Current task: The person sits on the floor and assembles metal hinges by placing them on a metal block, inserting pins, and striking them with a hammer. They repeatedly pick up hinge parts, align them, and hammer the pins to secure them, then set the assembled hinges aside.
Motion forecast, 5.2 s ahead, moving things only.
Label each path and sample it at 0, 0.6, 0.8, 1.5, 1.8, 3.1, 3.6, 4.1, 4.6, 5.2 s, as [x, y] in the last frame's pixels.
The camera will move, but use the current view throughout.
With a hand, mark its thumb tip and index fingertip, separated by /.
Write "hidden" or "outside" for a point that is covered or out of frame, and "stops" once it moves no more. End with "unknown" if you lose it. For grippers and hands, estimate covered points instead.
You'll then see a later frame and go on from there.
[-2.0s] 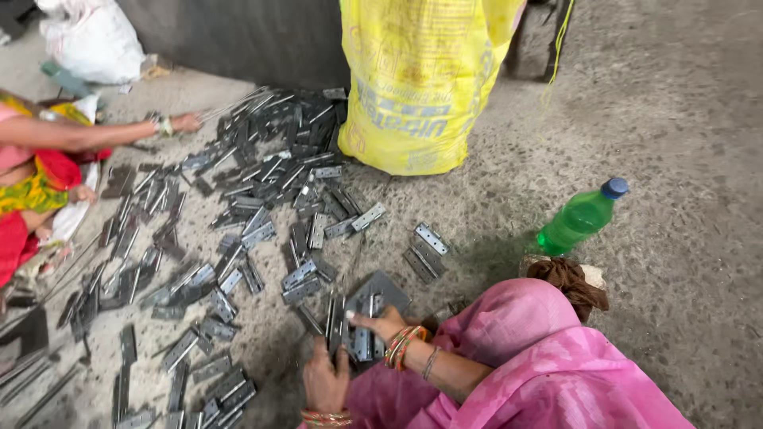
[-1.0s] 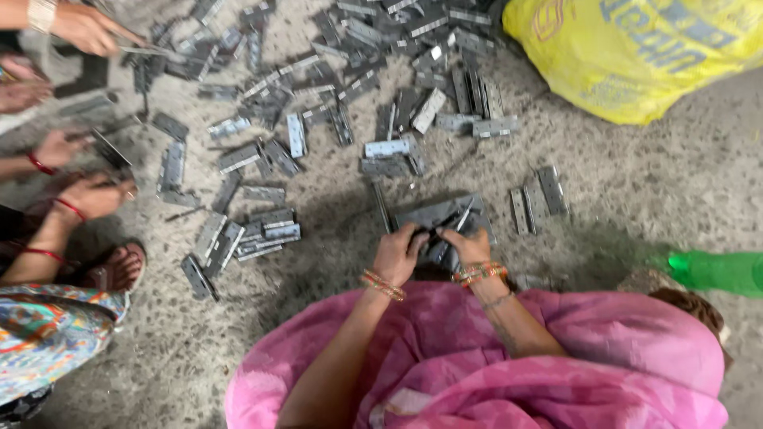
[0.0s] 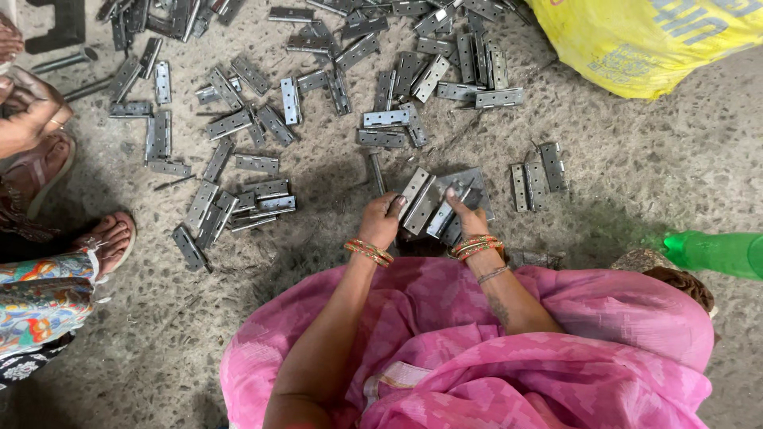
long steel bolt used as a hammer: [378, 176] [378, 176] [378, 176] [380, 190] [368, 184] [442, 198] [458, 207] [442, 200] [455, 210] [443, 197]
bunch of steel hinges: [434, 205] [488, 191] [474, 190] [461, 196] [456, 197] [453, 202] [451, 202] [454, 201] [452, 202] [462, 199]
left hand: [403, 199]/[404, 201] [395, 194]/[394, 189] [372, 193]/[373, 187] [397, 228]/[375, 197] [371, 213]/[358, 202] [420, 230]/[418, 218] [431, 236]/[428, 226] [419, 229]/[418, 218] [430, 239]/[428, 222] [422, 226]/[419, 215]
right hand: [452, 193]/[458, 202] [479, 183]/[489, 174] [454, 190]/[464, 176] [440, 201]/[445, 186] [438, 201]/[442, 188] [436, 203]/[443, 188] [436, 204]/[442, 189] [436, 204]/[442, 192] [437, 202]/[443, 189] [442, 202]/[449, 189]

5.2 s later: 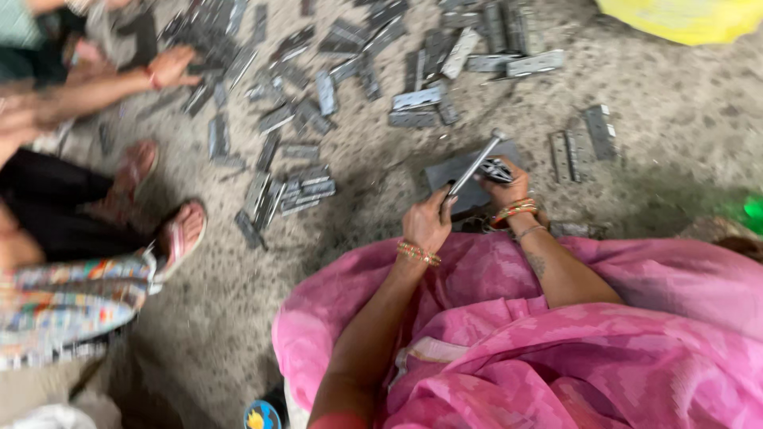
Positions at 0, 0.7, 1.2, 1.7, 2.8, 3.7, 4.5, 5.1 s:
long steel bolt used as a hammer: [472, 168] [414, 172] [416, 182] stops
bunch of steel hinges: [496, 170] [513, 164] [487, 170] [426, 234] hidden hidden hidden hidden
left hand: [452, 198]/[449, 188] [401, 193]/[403, 195] [457, 210]/[441, 189] [452, 263]/[445, 244] [154, 388]/[156, 390] [250, 174]/[246, 175] [274, 172]/[275, 167] [401, 207]/[403, 208]
right hand: [475, 175]/[482, 161] [501, 147]/[508, 142] [476, 166]/[472, 155] [420, 264]/[415, 251] [524, 173]/[517, 151] [579, 131]/[589, 117] [628, 110]/[641, 97] [547, 155]/[587, 146]

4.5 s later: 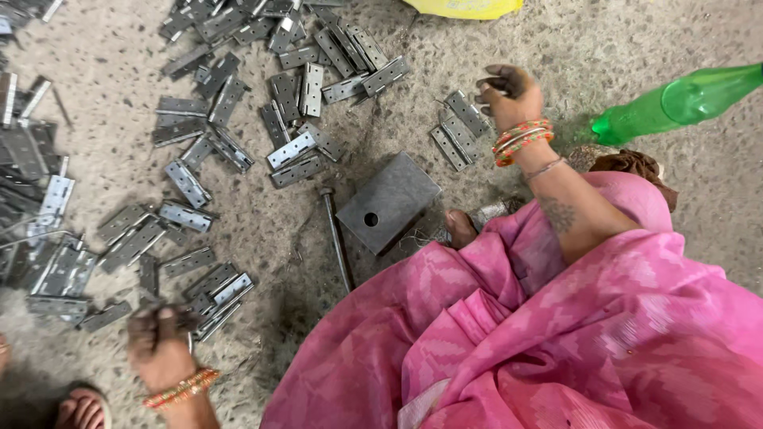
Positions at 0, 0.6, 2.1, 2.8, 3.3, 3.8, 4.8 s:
pair of steel hinges: [454, 142] [454, 142] [454, 142] [438, 141] [411, 191] [401, 216] [407, 222]
left hand: [164, 307]/[161, 301] [333, 266]/[336, 265] [346, 258]/[345, 254] [351, 254]/[350, 249] [380, 235]/[373, 230] [401, 233]/[396, 231] [404, 234]/[401, 232]
right hand: [484, 86]/[488, 72] [436, 149]/[463, 127] [439, 153]/[460, 131] [424, 136]/[442, 113] [407, 163]/[404, 158] [407, 184]/[404, 178] [412, 187]/[409, 184]

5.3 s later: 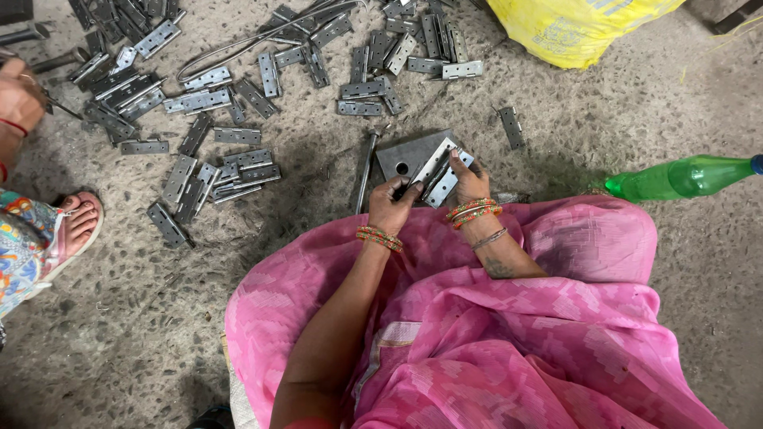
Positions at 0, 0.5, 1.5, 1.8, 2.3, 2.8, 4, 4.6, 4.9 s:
pair of steel hinges: [441, 170] [473, 153] [468, 154] [470, 154] [464, 157] [454, 163] [467, 158] [449, 160] [439, 165]
thin metal hinge pin: hidden [410, 174] [439, 187] [438, 186] [435, 184] [428, 191] [438, 193] hidden hidden
left hand: [420, 186]/[417, 186] [409, 181]/[416, 181] [432, 197]/[440, 191] [431, 196]/[438, 190] [430, 195]/[430, 182] [428, 191]/[435, 199] [430, 201]/[429, 204] [423, 201]/[419, 198] [425, 199]/[425, 204]
right hand: [454, 152]/[453, 149] [480, 142]/[486, 137] [476, 141]/[478, 140] [477, 143]/[481, 142] [472, 145]/[477, 142] [459, 151]/[464, 144] [473, 147]/[478, 142] [451, 147]/[454, 143] [440, 148]/[443, 139]

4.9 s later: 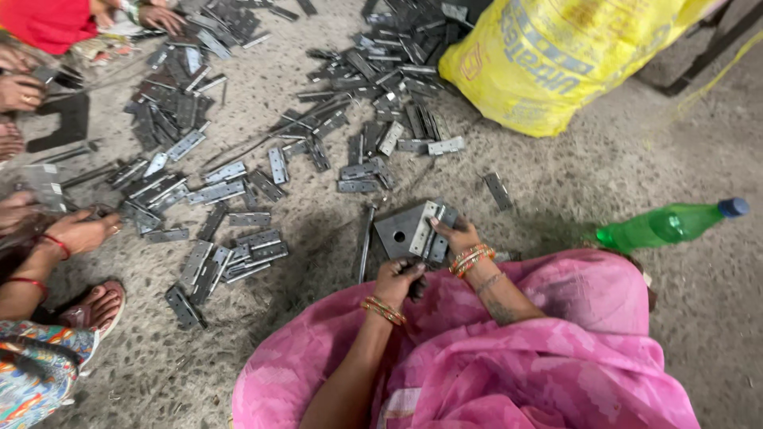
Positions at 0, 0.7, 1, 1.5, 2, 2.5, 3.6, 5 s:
long steel bolt used as a hammer: [366, 243] [366, 243] [362, 240] [349, 237] [417, 222] [406, 227] [363, 227] [358, 230]
pair of steel hinges: [433, 232] [429, 216] [430, 217] [421, 219] [418, 222] [423, 226] [411, 233] outside
left hand: [422, 265]/[424, 270] [366, 254]/[361, 248] [358, 269]/[346, 263] [347, 255]/[338, 257] [405, 252]/[400, 241] [401, 257]/[396, 246] [379, 242]/[376, 239] outside
right hand: [431, 218]/[433, 209] [427, 217]/[427, 206] [427, 215]/[429, 204] [421, 222]/[422, 209] [422, 232]/[420, 214] [423, 231]/[418, 213] [417, 228]/[418, 225] [421, 197]/[415, 189]

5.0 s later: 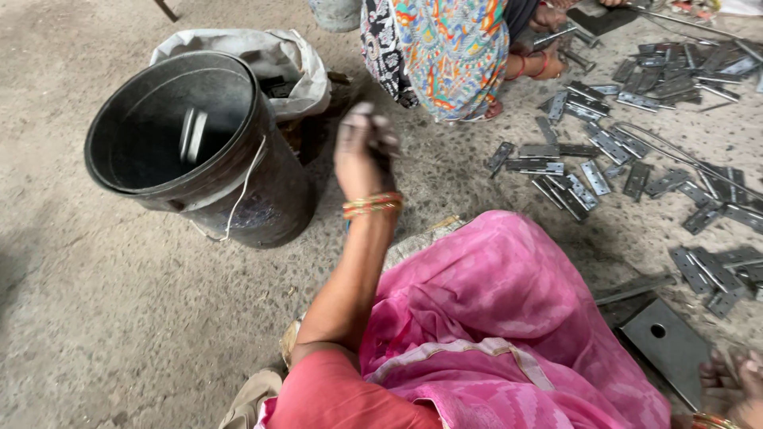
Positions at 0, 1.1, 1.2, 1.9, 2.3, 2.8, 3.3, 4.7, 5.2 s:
single steel hinge: outside outside outside outside outside outside [752, 355] outside outside
right hand: [742, 361]/[746, 351] outside outside outside [747, 413]/[762, 415] [722, 401]/[742, 407] [724, 398]/[723, 401] outside [761, 419]/[759, 421]

